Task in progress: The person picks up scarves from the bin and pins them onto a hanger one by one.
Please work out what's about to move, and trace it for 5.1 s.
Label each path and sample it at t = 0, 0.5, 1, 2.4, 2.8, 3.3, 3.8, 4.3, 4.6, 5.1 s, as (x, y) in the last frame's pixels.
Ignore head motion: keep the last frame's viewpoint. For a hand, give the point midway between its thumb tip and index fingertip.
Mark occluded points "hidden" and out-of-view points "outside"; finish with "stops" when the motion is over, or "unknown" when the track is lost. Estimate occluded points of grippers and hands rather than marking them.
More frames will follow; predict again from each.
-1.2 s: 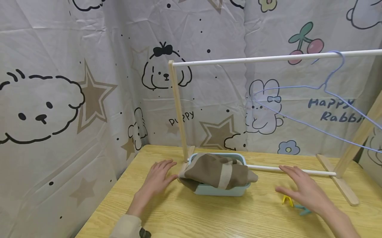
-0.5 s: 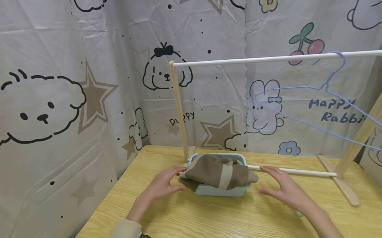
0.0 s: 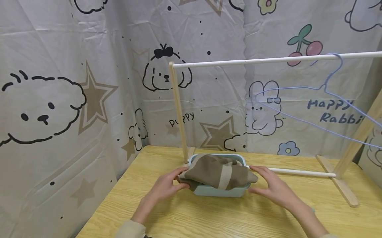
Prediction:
brown plaid scarf: (217, 173) (217, 172) (213, 174) (210, 170) (205, 160) (197, 147) (185, 130) (166, 114) (155, 116) (162, 146)
left hand: (189, 176) (188, 173) (180, 156) (184, 142) (184, 124) (178, 102) (170, 78) (148, 53) (130, 52) (148, 83)
right hand: (247, 176) (243, 177) (245, 177) (242, 177) (241, 178) (240, 179) (237, 178) (237, 178) (237, 178) (244, 175)

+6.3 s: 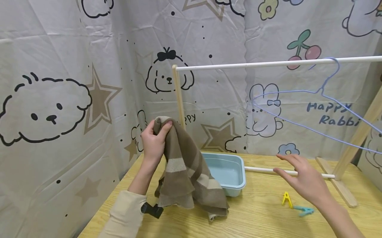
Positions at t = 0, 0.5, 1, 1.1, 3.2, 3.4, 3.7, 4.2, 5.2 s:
brown plaid scarf: (187, 171) (188, 174) (189, 176) (189, 176) (190, 182) (190, 182) (189, 181) (191, 181) (195, 184)
blue wire hanger: (321, 113) (321, 113) (321, 113) (321, 113) (321, 113) (318, 113) (313, 113) (306, 114) (264, 141)
left hand: (170, 123) (172, 132) (174, 135) (175, 136) (175, 147) (175, 146) (175, 146) (182, 152) (187, 158)
right hand: (272, 162) (292, 151) (314, 141) (320, 138) unknown

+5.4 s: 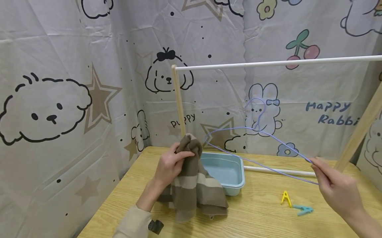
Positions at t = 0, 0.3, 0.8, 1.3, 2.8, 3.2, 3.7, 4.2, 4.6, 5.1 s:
brown plaid scarf: (193, 182) (196, 179) (204, 184) (212, 181) (218, 193) (222, 205) (224, 203) (227, 209) (228, 210) (236, 207)
blue wire hanger: (257, 144) (250, 145) (232, 152) (220, 159) (210, 161) (213, 156) (209, 157) (205, 160) (204, 157) (217, 152)
left hand: (190, 153) (199, 154) (214, 160) (216, 138) (223, 157) (234, 169) (236, 173) (248, 186) (240, 184) (213, 174)
right hand: (308, 163) (303, 166) (288, 174) (276, 184) (267, 180) (273, 174) (266, 176) (263, 174) (262, 174) (279, 171)

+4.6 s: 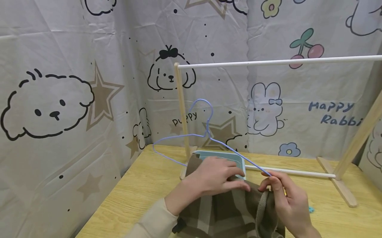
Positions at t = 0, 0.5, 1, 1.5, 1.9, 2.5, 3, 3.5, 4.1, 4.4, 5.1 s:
brown plaid scarf: (230, 208) (237, 206) (245, 202) (236, 199) (245, 201) (247, 203) (238, 202) (232, 206) (238, 200) (244, 197) (248, 200)
blue wire hanger: (207, 156) (219, 151) (231, 146) (219, 150) (232, 147) (229, 151) (220, 149) (211, 156) (221, 149) (229, 146) (231, 148)
left hand: (241, 183) (215, 173) (216, 167) (217, 157) (227, 171) (223, 165) (244, 177) (256, 187) (236, 169) (199, 144) (183, 145)
right hand: (264, 174) (281, 170) (294, 168) (287, 172) (294, 169) (296, 170) (283, 171) (276, 172) (284, 166) (293, 161) (300, 158)

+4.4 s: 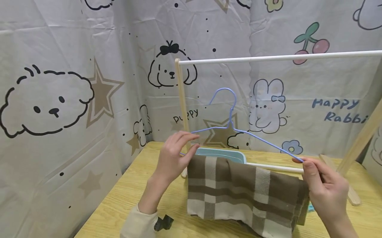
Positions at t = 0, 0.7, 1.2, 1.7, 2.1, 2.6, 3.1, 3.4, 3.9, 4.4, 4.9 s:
brown plaid scarf: (246, 196) (250, 199) (244, 197) (233, 175) (228, 172) (224, 175) (223, 176) (223, 177) (224, 178) (225, 179) (227, 180)
blue wire hanger: (230, 144) (233, 146) (232, 145) (218, 128) (213, 125) (214, 128) (214, 130) (215, 131) (217, 132) (219, 133) (221, 133)
yellow clothespin: hidden hidden hidden (289, 196) (289, 196) (289, 196) (289, 196) (289, 196) (288, 195) (288, 195) (288, 186)
left hand: (200, 142) (184, 143) (177, 141) (167, 137) (163, 136) (165, 136) (165, 136) (167, 137) (169, 137) (171, 138) (172, 138)
right hand: (296, 160) (304, 157) (301, 154) (302, 151) (291, 161) (285, 175) (283, 181) (282, 185) (283, 190) (283, 195) (283, 185)

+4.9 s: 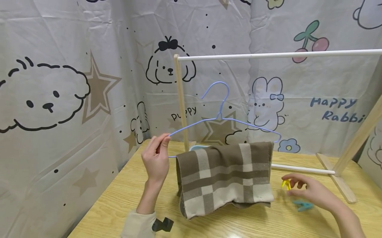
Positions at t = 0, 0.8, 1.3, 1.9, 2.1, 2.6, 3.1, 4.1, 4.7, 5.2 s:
blue wire hanger: (220, 131) (222, 131) (225, 132) (227, 132) (227, 132) (229, 132) (232, 133) (231, 131) (227, 132) (223, 132)
yellow clothespin: (286, 184) (283, 170) (267, 169) (243, 158) (232, 155) (210, 149) (196, 150) (190, 154) (187, 155) (186, 153)
left hand: (171, 136) (172, 136) (174, 137) (176, 138) (176, 137) (177, 137) (179, 139) (177, 138) (174, 138) (173, 137)
right hand: (281, 183) (280, 174) (267, 171) (246, 159) (235, 157) (211, 151) (198, 150) (202, 153) (245, 158) (267, 171)

